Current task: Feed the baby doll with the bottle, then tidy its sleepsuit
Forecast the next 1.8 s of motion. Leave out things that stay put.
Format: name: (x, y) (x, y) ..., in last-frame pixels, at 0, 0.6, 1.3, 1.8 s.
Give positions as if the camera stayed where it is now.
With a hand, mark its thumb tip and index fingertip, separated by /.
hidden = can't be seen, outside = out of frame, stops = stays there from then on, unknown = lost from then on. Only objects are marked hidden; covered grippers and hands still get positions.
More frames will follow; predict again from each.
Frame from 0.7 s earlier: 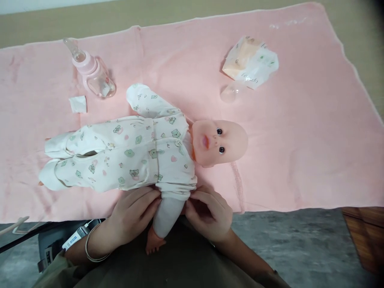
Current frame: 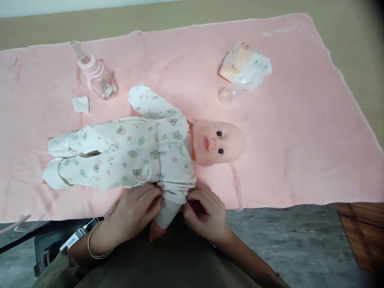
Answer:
left hand: (158, 196)/(162, 197) (155, 200)/(156, 205) (149, 216)/(153, 222) (143, 230)/(145, 235)
right hand: (188, 199)/(187, 202) (185, 211)/(185, 215) (178, 228)/(177, 234) (174, 244)/(168, 245)

